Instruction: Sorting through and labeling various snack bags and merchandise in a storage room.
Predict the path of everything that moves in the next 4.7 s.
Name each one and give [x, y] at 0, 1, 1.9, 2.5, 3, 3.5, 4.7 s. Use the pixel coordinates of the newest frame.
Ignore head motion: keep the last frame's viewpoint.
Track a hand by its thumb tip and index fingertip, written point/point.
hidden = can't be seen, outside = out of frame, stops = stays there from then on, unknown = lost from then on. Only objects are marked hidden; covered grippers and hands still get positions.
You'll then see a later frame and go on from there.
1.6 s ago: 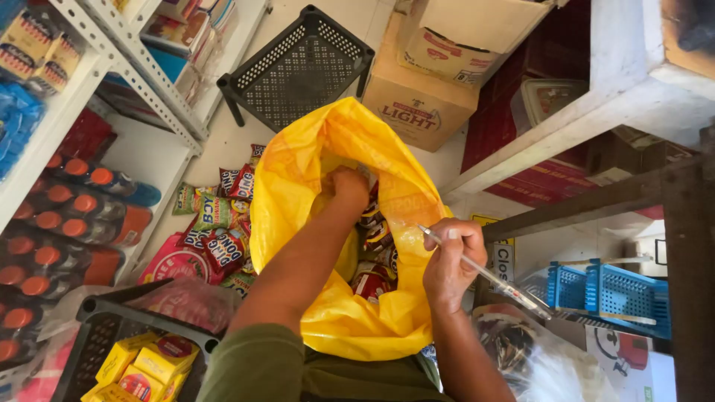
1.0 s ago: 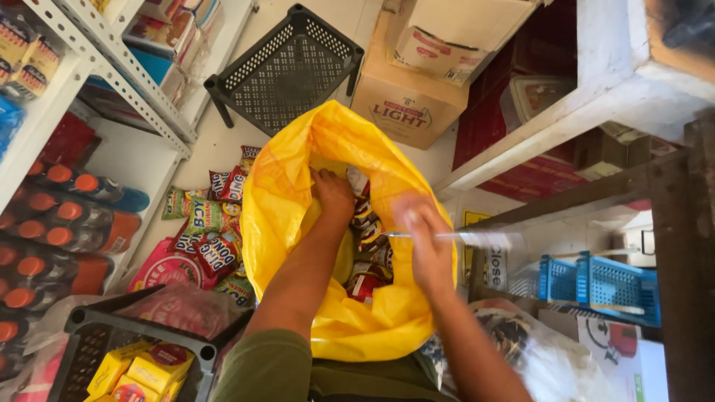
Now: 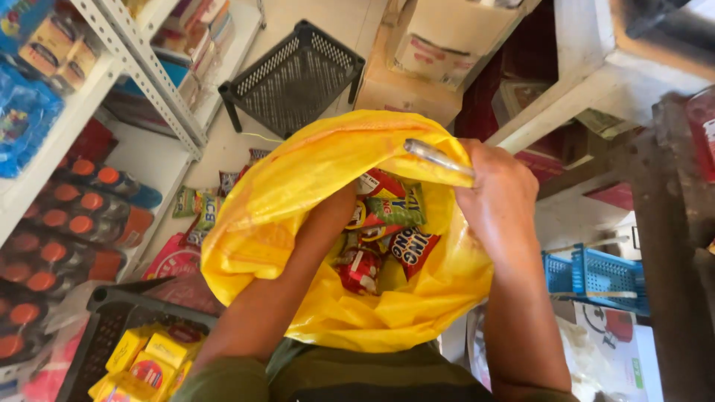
clear ballpoint pen: [445, 162] [359, 193] [376, 197] [376, 191] [367, 205] [364, 204] [355, 218]
roll of white price labels: [351, 183] [334, 197] [362, 218] [364, 224] [340, 211] [344, 220] [342, 212]
left hand: [342, 187]/[339, 179] [332, 205]/[333, 204] [358, 229]/[355, 223] [361, 240]/[361, 237] [341, 218]/[343, 217] [336, 217]/[334, 219] [332, 213]/[332, 212]
right hand: [456, 177]/[453, 149] [368, 213]/[363, 199] [364, 217]/[362, 212] [366, 207]/[365, 205] [355, 218]/[353, 214] [355, 221]/[352, 217] [345, 229]/[351, 219]

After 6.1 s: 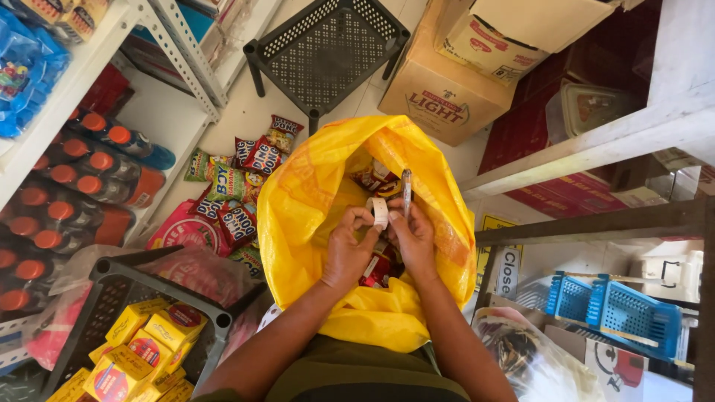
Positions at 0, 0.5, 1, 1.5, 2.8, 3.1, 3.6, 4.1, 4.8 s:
clear ballpoint pen: [407, 197] [407, 197] [405, 200] [402, 201] [380, 225] [403, 228] [394, 230] [392, 230] [417, 227]
left hand: [380, 228]/[372, 219] [380, 228]/[370, 204] [379, 226]/[370, 205] [373, 219]/[378, 216] [358, 208]/[364, 208] [362, 209]/[368, 212] [366, 212]/[373, 216] [367, 213]/[374, 219] [366, 171]/[367, 166]
right hand: [392, 215]/[392, 205] [386, 222]/[392, 203] [386, 224]/[390, 207] [386, 221]/[387, 214] [371, 230]/[384, 221] [387, 221]/[389, 212] [379, 223]/[383, 213] [385, 227]/[386, 217] [403, 223]/[405, 223]

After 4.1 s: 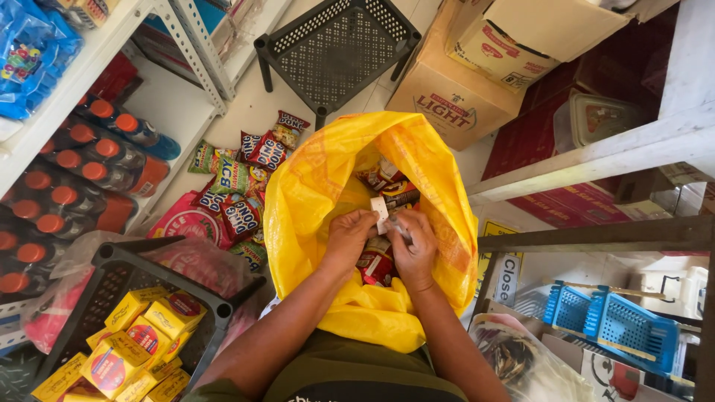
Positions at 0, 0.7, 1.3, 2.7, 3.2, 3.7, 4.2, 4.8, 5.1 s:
clear ballpoint pen: [400, 231] [424, 229] [436, 226] [464, 206] [452, 198] [438, 192] [453, 212] [417, 202] [416, 192]
roll of white price labels: [380, 214] hidden hidden hidden hidden hidden hidden [384, 175] [384, 175]
red Ding Dong snack bag: hidden hidden hidden [409, 193] [389, 251] [404, 227] [390, 219] [386, 225] [384, 227]
left hand: [375, 213]/[382, 219] [375, 171]/[375, 166] [382, 158]/[378, 147] [387, 194]/[396, 185] [405, 188]/[409, 193] [405, 163]/[411, 167] [381, 186]/[391, 185] [382, 192]/[385, 201] [380, 192]/[387, 206]
right hand: [393, 228]/[394, 217] [411, 225]/[413, 225] [418, 222]/[420, 224] [438, 209]/[442, 209] [426, 210]/[428, 210] [434, 212]/[417, 203] [432, 219]/[432, 221] [405, 218]/[404, 220] [400, 220]/[399, 221]

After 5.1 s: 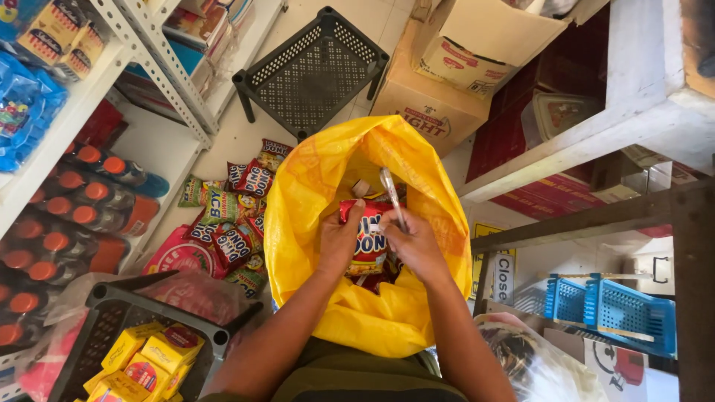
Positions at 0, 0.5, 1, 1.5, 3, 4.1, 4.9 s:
clear ballpoint pen: [393, 200] [390, 201] [406, 198] [401, 201] [436, 184] [465, 266] [464, 270]
red Ding Dong snack bag: [368, 237] [368, 239] [370, 240] [369, 237] [383, 227] stops
left hand: [360, 204]/[368, 216] [373, 219]/[371, 216] [373, 225]/[369, 217] [361, 212]/[367, 215] [393, 239]/[385, 213] [365, 218]/[377, 210] [367, 219]/[377, 199]
right hand: [382, 228]/[381, 229] [380, 225]/[380, 227] [385, 223]/[403, 216] [381, 220]/[409, 191] [423, 195]/[419, 190] [405, 215]/[416, 229] [407, 218]/[416, 233]

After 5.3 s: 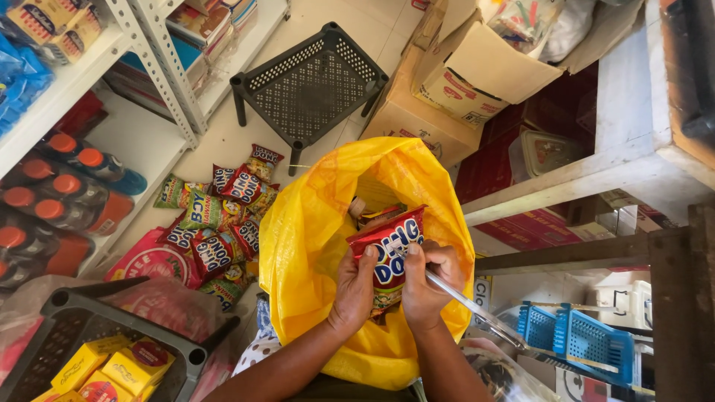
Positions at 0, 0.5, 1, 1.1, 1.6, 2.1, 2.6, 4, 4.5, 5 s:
clear ballpoint pen: [466, 301] [466, 302] [463, 303] [468, 305] [463, 303] [470, 298] [470, 301] [479, 324] [468, 309] [477, 299]
roll of white price labels: [356, 208] [356, 208] [356, 208] [356, 208] [356, 208] [356, 208] hidden hidden hidden [389, 220]
red Ding Dong snack bag: [390, 258] [390, 258] [388, 258] [388, 258] [388, 258] [387, 259] [209, 188] [268, 194] stops
left hand: [374, 246]/[384, 227] [374, 246]/[384, 228] [371, 246]/[382, 232] [371, 246]/[381, 232] [371, 246]/[382, 234] [367, 245]/[380, 238] [150, 206]/[193, 167] [408, 193]/[403, 176] [418, 193]/[410, 183] [402, 216]/[391, 211]
right hand: [413, 246]/[421, 262] [414, 245]/[422, 262] [413, 248]/[419, 262] [415, 248]/[422, 263] [414, 247]/[421, 262] [435, 253]/[440, 264] [448, 259]/[448, 263] [456, 267]/[458, 259] [449, 261]/[450, 253] [451, 254]/[449, 247]

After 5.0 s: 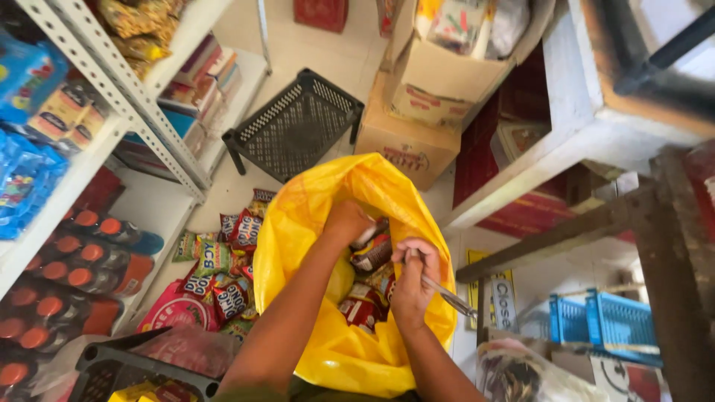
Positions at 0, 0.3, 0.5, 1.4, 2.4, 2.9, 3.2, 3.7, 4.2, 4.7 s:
clear ballpoint pen: [441, 290] [434, 289] [421, 294] [398, 279] [406, 223] [412, 223] [417, 224] [414, 223] [386, 254] [377, 257]
roll of white price labels: [366, 233] [383, 231] [381, 236] [376, 262] [369, 247] [371, 252] [370, 250] [378, 262] [369, 255] [366, 257]
left hand: [378, 227]/[369, 224] [378, 247]/[375, 245] [379, 255]/[375, 250] [370, 270]/[378, 241] [376, 264]/[370, 250] [375, 267]/[371, 253] [374, 267]/[372, 254] [379, 276]/[382, 267] [368, 260]/[373, 252] [361, 250]/[371, 251]
right hand: [411, 253]/[406, 246] [413, 256]/[412, 248] [399, 256]/[398, 247] [386, 271]/[380, 259] [390, 237]/[384, 246] [392, 239]/[384, 241] [387, 241]/[382, 240] [387, 235]/[384, 231] [384, 256]/[379, 241] [378, 260]/[375, 248]

